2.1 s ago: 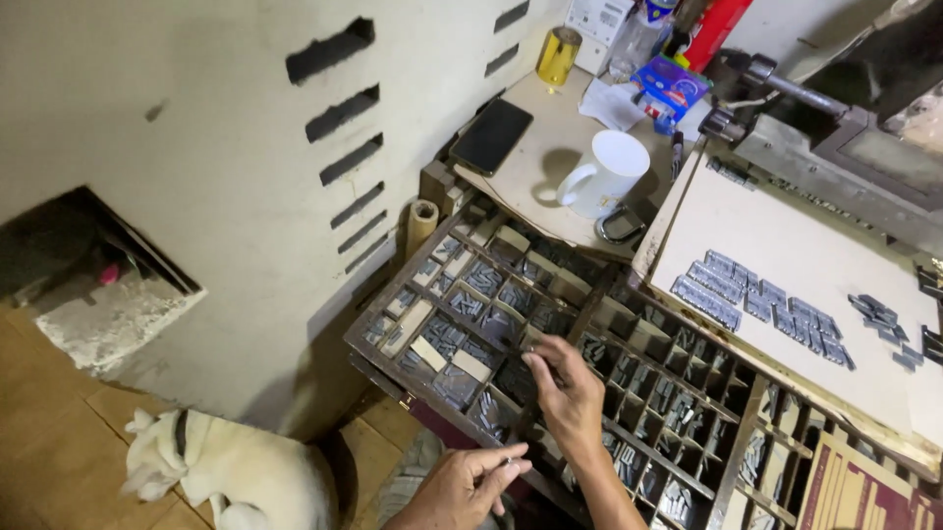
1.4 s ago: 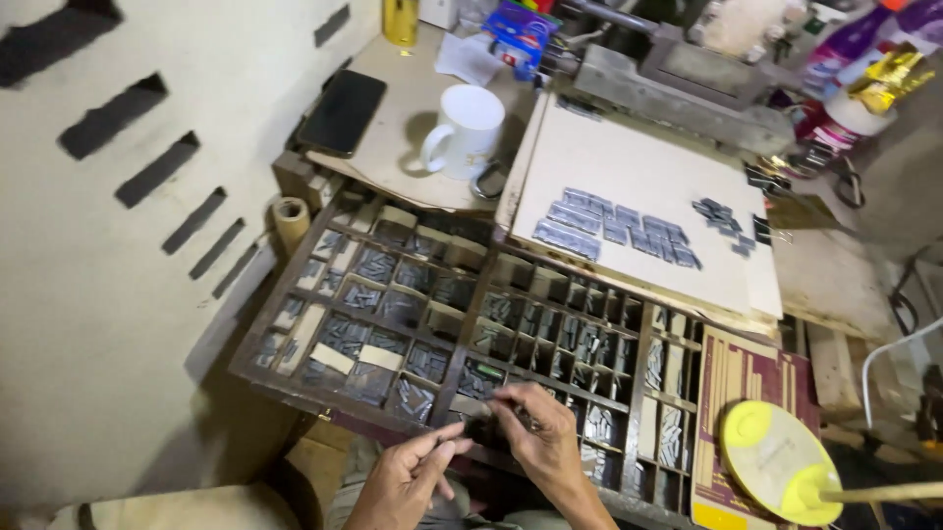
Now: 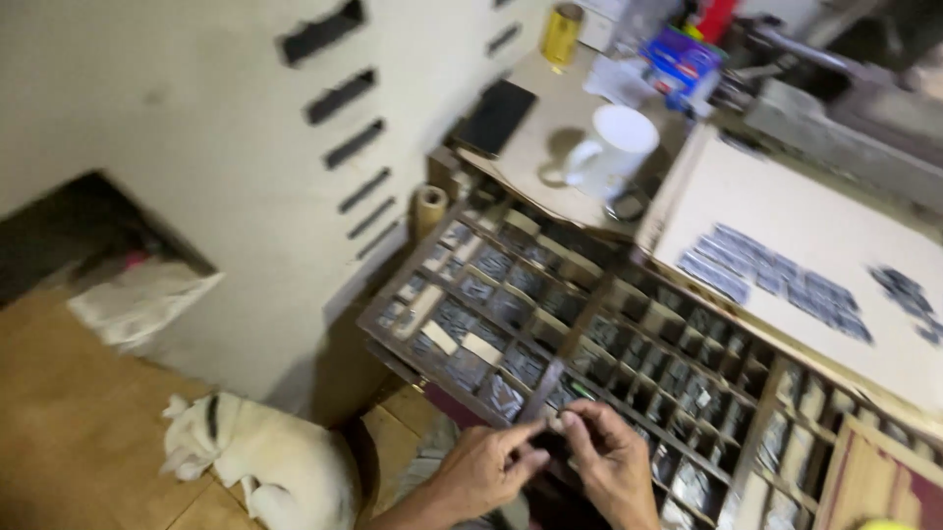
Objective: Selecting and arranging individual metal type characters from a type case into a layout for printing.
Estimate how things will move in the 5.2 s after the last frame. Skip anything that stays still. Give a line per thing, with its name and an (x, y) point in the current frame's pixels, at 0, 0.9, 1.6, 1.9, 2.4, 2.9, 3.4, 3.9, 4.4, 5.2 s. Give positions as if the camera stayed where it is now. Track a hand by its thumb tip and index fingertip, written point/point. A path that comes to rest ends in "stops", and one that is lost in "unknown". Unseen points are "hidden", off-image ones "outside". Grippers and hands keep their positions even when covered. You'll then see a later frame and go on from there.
short row of metal type: (729, 286) (729, 286) (729, 286) (729, 286) (756, 310) (696, 411) (630, 457) (617, 478) (600, 478) (567, 476)
left hand: (547, 458)/(552, 414) (422, 348)/(412, 329) (655, 309)/(703, 275) (671, 318)/(705, 280) (689, 341)/(723, 280) (670, 416)/(698, 392) (633, 466)/(640, 445) (615, 492)/(626, 460) (602, 493)/(613, 469) (558, 486)/(572, 458)
right hand: (569, 420)/(564, 412) (639, 385)/(629, 374) (727, 317)/(736, 291) (719, 316)/(732, 293) (747, 321)/(755, 286) (675, 427)/(689, 379) (632, 479)/(636, 446) (622, 495)/(626, 468) (615, 496)/(611, 478) (584, 497)/(577, 471)

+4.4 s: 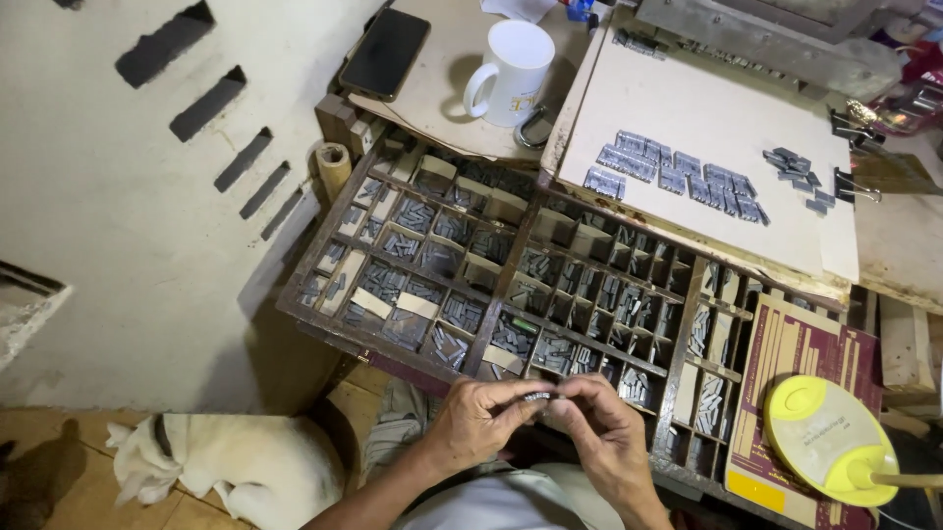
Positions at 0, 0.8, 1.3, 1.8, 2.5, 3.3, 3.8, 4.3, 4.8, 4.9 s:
short row of metal type: (539, 396) (513, 403) (514, 407) (454, 394) (511, 393) (485, 389) (474, 372) (470, 350) (480, 363) (482, 364)
left hand: (543, 410)/(551, 385) (506, 413)/(516, 384) (505, 415)/(515, 389) (467, 393)/(475, 388) (501, 398)/(513, 371) (489, 395)/(503, 378) (474, 374)/(486, 362) (462, 357)/(474, 333) (464, 373)/(481, 341) (471, 376)/(480, 342)
right hand: (557, 408)/(552, 394) (530, 416)/(521, 395) (518, 417)/(514, 396) (509, 382)/(508, 371) (518, 405)/(513, 379) (509, 220)/(511, 210) (435, 191)/(431, 194) (482, 344)/(470, 334) (472, 378)/(467, 360) (474, 374)/(470, 364)

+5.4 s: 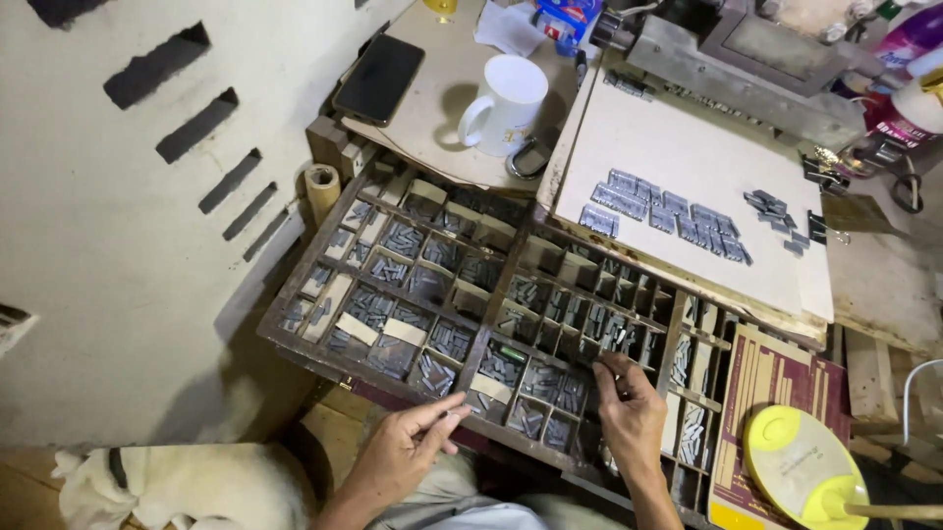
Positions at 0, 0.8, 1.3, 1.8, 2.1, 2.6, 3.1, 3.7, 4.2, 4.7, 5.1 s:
short row of metal type: (446, 414) (460, 412) (402, 425) hidden hidden hidden hidden hidden hidden hidden hidden
short row of metal type: (598, 221) (598, 221) (598, 221) (598, 221) (598, 221) (598, 221) (616, 242) (533, 393) (527, 398) (461, 386) (423, 382)
left hand: (455, 421)/(465, 394) (452, 427)/(465, 393) (413, 428)/(403, 439) (325, 356)/(311, 333) (411, 328)/(398, 281) (546, 258)/(586, 215) (584, 259)/(605, 214) (531, 404)/(539, 377) (528, 411)/(534, 382) (468, 396)/(471, 375) (425, 386)/(436, 375)
right hand: (598, 375)/(600, 357) (484, 412)/(468, 393) (371, 349)/(368, 342) (439, 359)/(436, 354) (629, 276)/(638, 245) (584, 255)/(613, 214) (597, 256)/(629, 213) (540, 412)/(540, 381) (535, 416)/(534, 388) (509, 427)/(509, 417) (456, 288)/(450, 296)

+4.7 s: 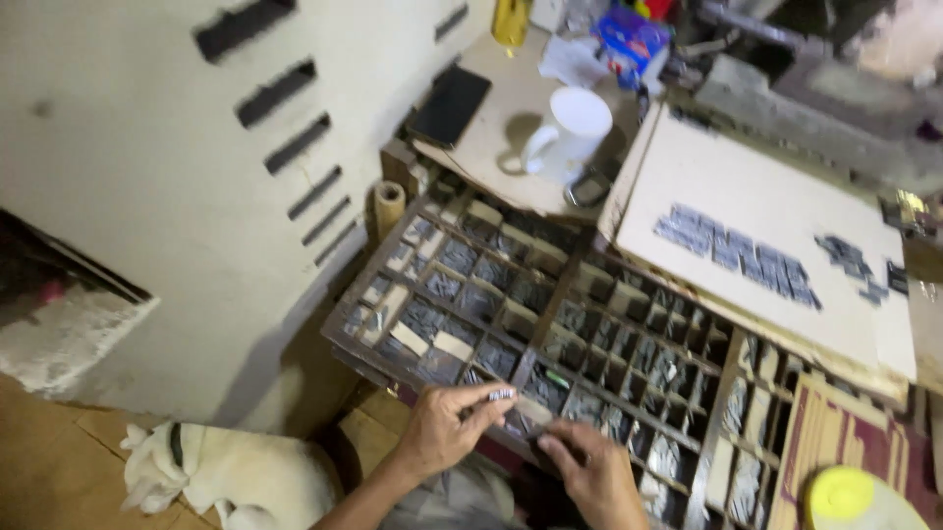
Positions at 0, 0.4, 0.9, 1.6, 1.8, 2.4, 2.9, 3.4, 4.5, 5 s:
short row of metal type: (501, 395) (465, 388) (465, 378) (468, 399) (462, 405) (525, 421) (527, 430) (464, 436) (429, 384) (461, 402)
left hand: (507, 405)/(511, 385) (466, 391)/(476, 383) (468, 389)/(476, 368) (477, 408)/(486, 397) (469, 414)/(479, 408) (518, 433)/(533, 405) (519, 440)/(531, 411) (474, 440)/(484, 438) (429, 386)/(447, 370) (464, 407)/(478, 392)
right hand: (544, 442)/(543, 433) (502, 301)/(495, 308) (503, 351)/(494, 344) (541, 425)/(537, 420) (544, 433)/(544, 416) (580, 436)/(576, 419) (531, 445)/(527, 422) (488, 385)/(487, 390) (470, 262)/(460, 267) (501, 251)/(479, 224)

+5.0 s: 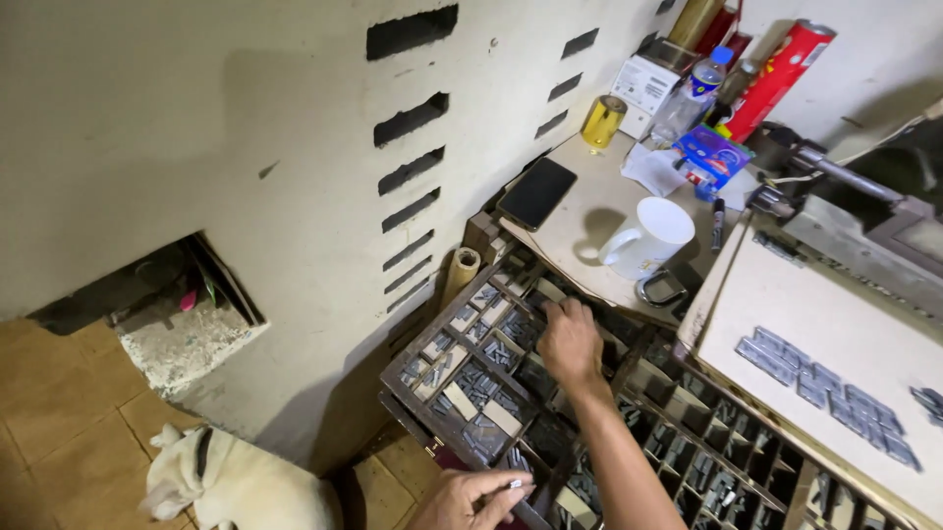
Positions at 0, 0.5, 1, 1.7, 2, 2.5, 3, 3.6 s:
short row of metal type: (516, 483) (488, 467) (517, 449) (560, 520) (528, 513) (558, 513) (425, 457) hidden
left hand: (520, 489)/(532, 476) (494, 465)/(506, 462) (520, 457)/(535, 441) outside/(575, 496) (531, 527)/(542, 496) (552, 524)/(573, 490) (437, 463)/(434, 444) (439, 418)/(435, 376)
right hand: (567, 333)/(549, 303) (554, 324)/(533, 291) (559, 335)/(555, 309) outside/(566, 524) (676, 469)/(674, 454) (600, 515)/(588, 496) (458, 406)/(452, 403) (701, 494)/(696, 477)

